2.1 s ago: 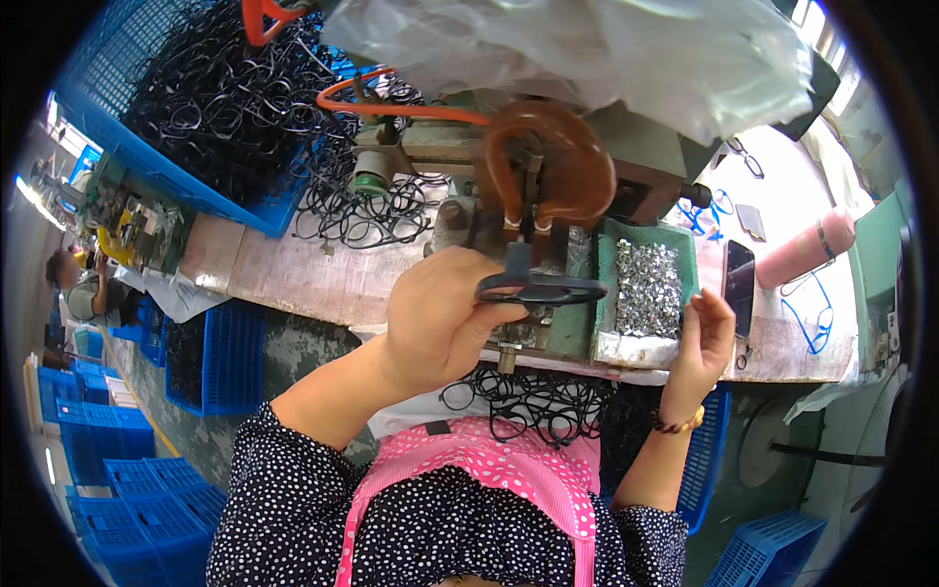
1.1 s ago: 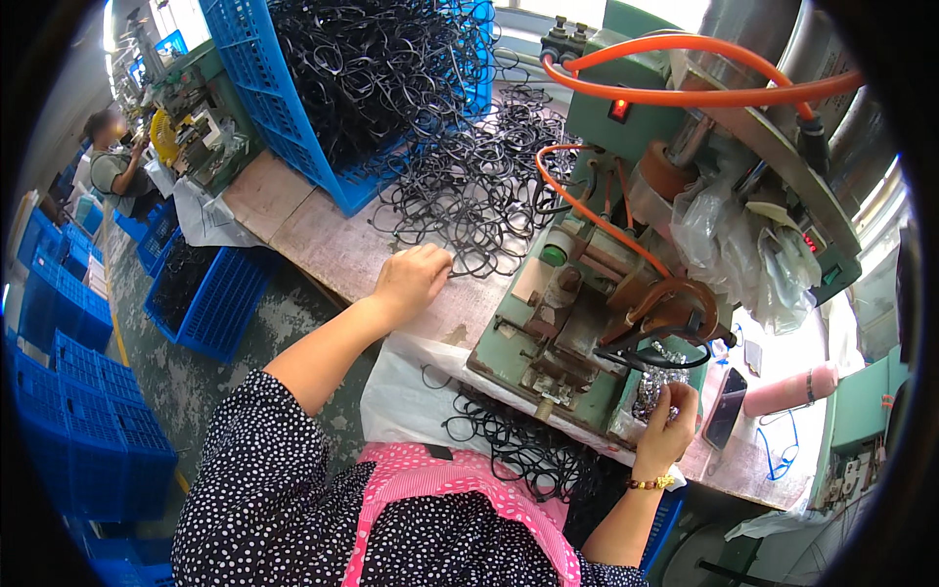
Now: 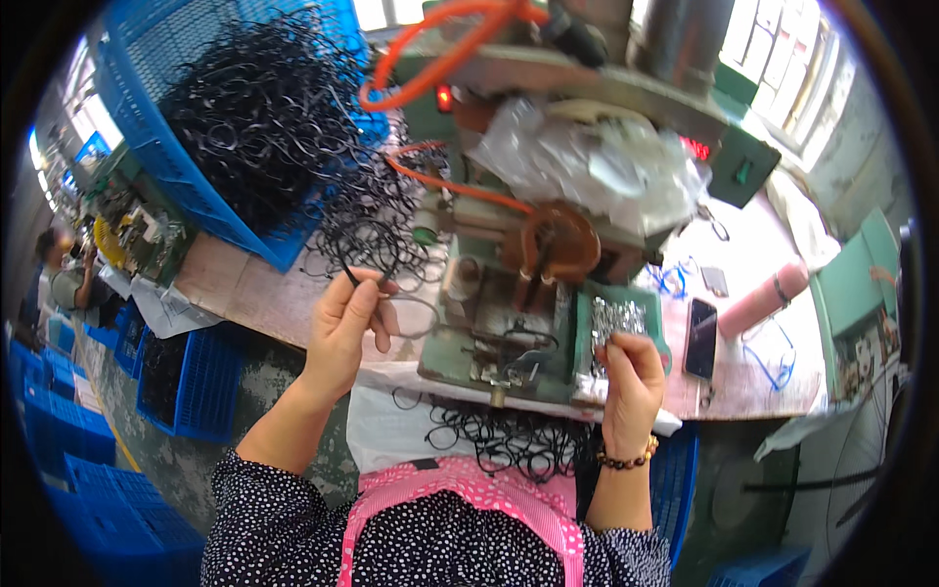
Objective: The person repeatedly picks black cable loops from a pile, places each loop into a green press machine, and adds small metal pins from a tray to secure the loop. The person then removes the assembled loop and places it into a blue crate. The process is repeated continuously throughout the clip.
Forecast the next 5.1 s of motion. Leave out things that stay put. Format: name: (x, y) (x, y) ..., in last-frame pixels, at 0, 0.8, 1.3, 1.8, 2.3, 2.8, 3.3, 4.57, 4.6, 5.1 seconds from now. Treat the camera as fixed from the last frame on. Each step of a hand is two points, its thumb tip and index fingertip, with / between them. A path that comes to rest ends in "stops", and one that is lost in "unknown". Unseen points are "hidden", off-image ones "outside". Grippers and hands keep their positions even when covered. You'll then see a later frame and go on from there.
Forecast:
black eyeglass frame: (387, 291) (420, 257) (545, 310) (563, 315) (560, 311) (560, 311) (560, 311) hidden hidden hidden
black eyeglass frame: hidden hidden hidden hidden hidden hidden (418, 277) (434, 239) (434, 243) (547, 297)
left hand: (364, 285)/(381, 279) (420, 270)/(436, 255) (524, 335)/(517, 318) (532, 344)/(528, 316) (350, 293)/(343, 265) (332, 263)/(329, 262) (407, 303)/(423, 286) (415, 254)/(435, 241) (419, 260)/(438, 245) (523, 331)/(518, 315)
right hand: (612, 350)/(617, 338) (519, 321)/(552, 278) (644, 341)/(662, 317) (605, 351)/(611, 343) (622, 345)/(625, 342) (616, 346)/(615, 339) (610, 336)/(610, 323) (519, 321)/(552, 278) (519, 321)/(552, 278) (620, 333)/(635, 304)

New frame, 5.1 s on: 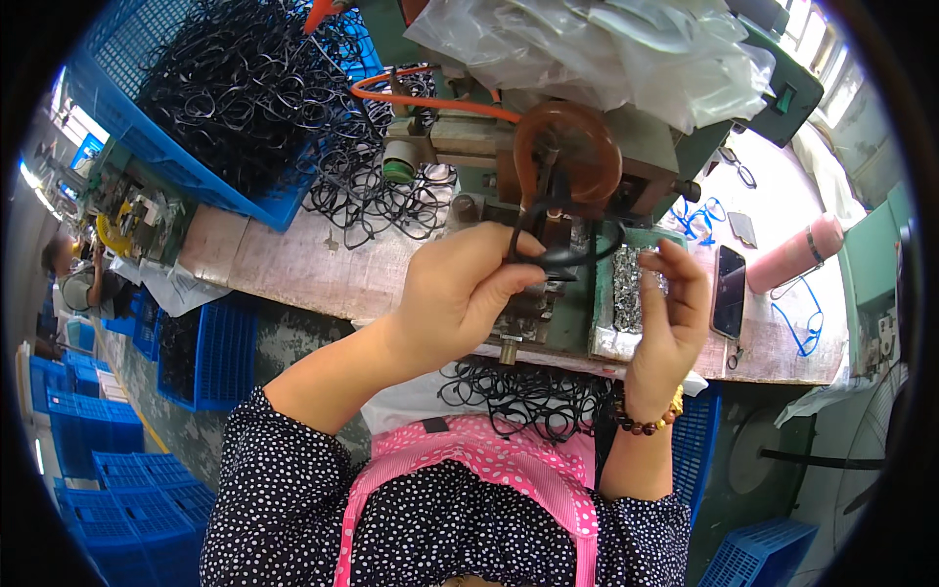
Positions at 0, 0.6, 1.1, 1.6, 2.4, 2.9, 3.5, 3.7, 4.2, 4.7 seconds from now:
black eyeglass frame: (560, 239) (592, 257) (595, 259) (595, 259) (595, 259) hidden hidden hidden hidden hidden
black eyeglass frame: hidden hidden hidden hidden (375, 257) (374, 234) (402, 198) (399, 168) (401, 165) (407, 164)
left hand: (531, 280)/(525, 261) (537, 291)/(533, 263) (357, 206)/(362, 186) (341, 169)/(337, 171) (362, 259)/(373, 247) (351, 237)/(369, 217) (377, 198)/(402, 184) (371, 184)/(399, 164) (375, 180)/(400, 165) (383, 178)/(411, 161)
right hand: (645, 282)/(662, 250) (628, 294)/(634, 290) (632, 297)/(640, 293) (648, 293)/(654, 290) (636, 296)/(641, 285) (598, 289)/(601, 276) (529, 266)/(567, 210) stops

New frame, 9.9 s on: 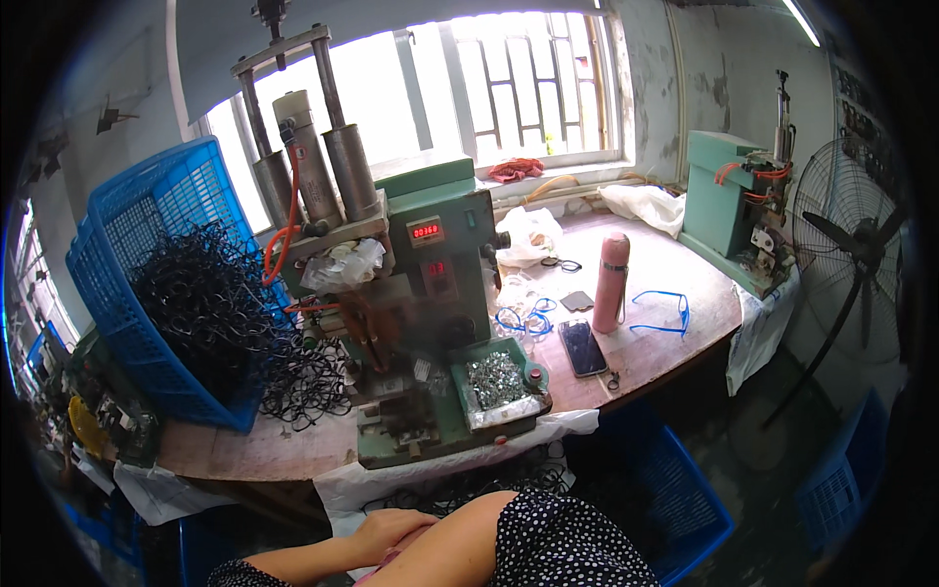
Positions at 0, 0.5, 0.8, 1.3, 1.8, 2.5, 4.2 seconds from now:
left hand: (423, 542)/(436, 522) (390, 556)/(390, 544) (388, 565)/(384, 556) (403, 564)/(406, 556) outside (378, 552)/(379, 550) outside
right hand: outside outside (423, 536)/(411, 530) (502, 517)/(496, 509) outside (531, 520)/(527, 519) outside

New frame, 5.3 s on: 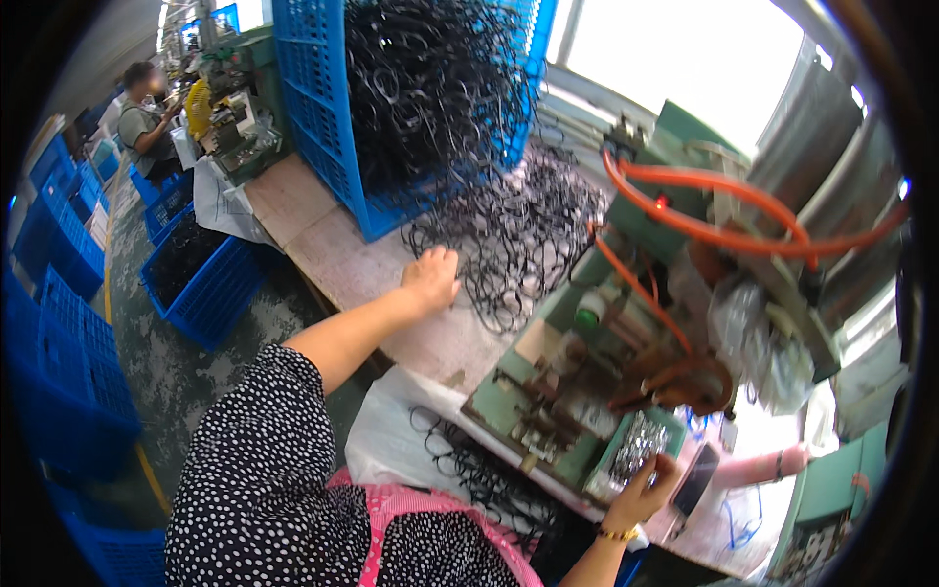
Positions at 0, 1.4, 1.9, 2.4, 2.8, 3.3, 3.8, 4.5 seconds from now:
black eyeglass frame: hidden (496, 333) (566, 296) (562, 295) (552, 313) (603, 409) (607, 429) (641, 421)
left hand: (457, 283)/(450, 268) (496, 338)/(503, 335) (569, 313)/(578, 299) (565, 315)/(573, 303) (566, 327)/(575, 314) (587, 425)/(592, 415) (594, 442)/(609, 419) (513, 316)/(516, 305)
right hand: (652, 461)/(658, 459) (640, 452)/(644, 450) (598, 413)/(633, 391) (593, 412)/(627, 393) (593, 415)/(633, 390) (618, 431)/(642, 404) (664, 467)/(676, 454) (642, 455)/(647, 450)

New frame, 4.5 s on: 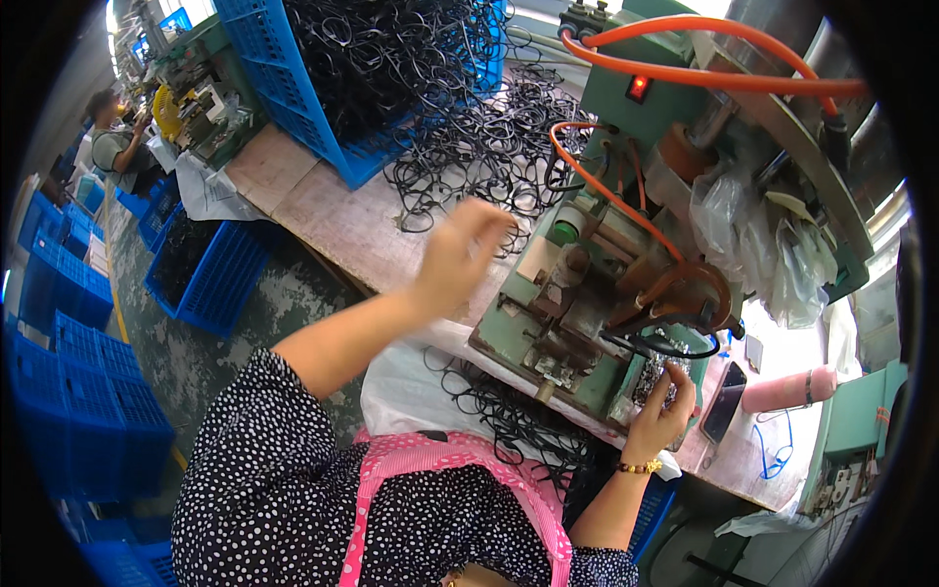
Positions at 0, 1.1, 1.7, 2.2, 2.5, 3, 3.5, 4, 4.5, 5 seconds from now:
black eyeglass frame: hidden (435, 257) (460, 239) (525, 202) (528, 203) (534, 187) (607, 328) (597, 320) (630, 348) (656, 338)
left hand: (504, 234)/(506, 221) (445, 220)/(439, 230) (469, 217)/(476, 227) (548, 216)/(560, 205) (547, 218)/(559, 207) (548, 202)/(564, 191) (605, 346)/(609, 327) (605, 347)/(606, 328) (616, 356)/(619, 333) (497, 242)/(512, 229)
right hand: (666, 377)/(670, 371) (666, 385)/(670, 375) (667, 377)/(670, 369) (604, 332)/(641, 310) (605, 325)/(645, 302) (613, 329)/(655, 294) (662, 354)/(680, 324) (715, 407)/(733, 389) (644, 392)/(654, 387) (672, 382)/(674, 380)

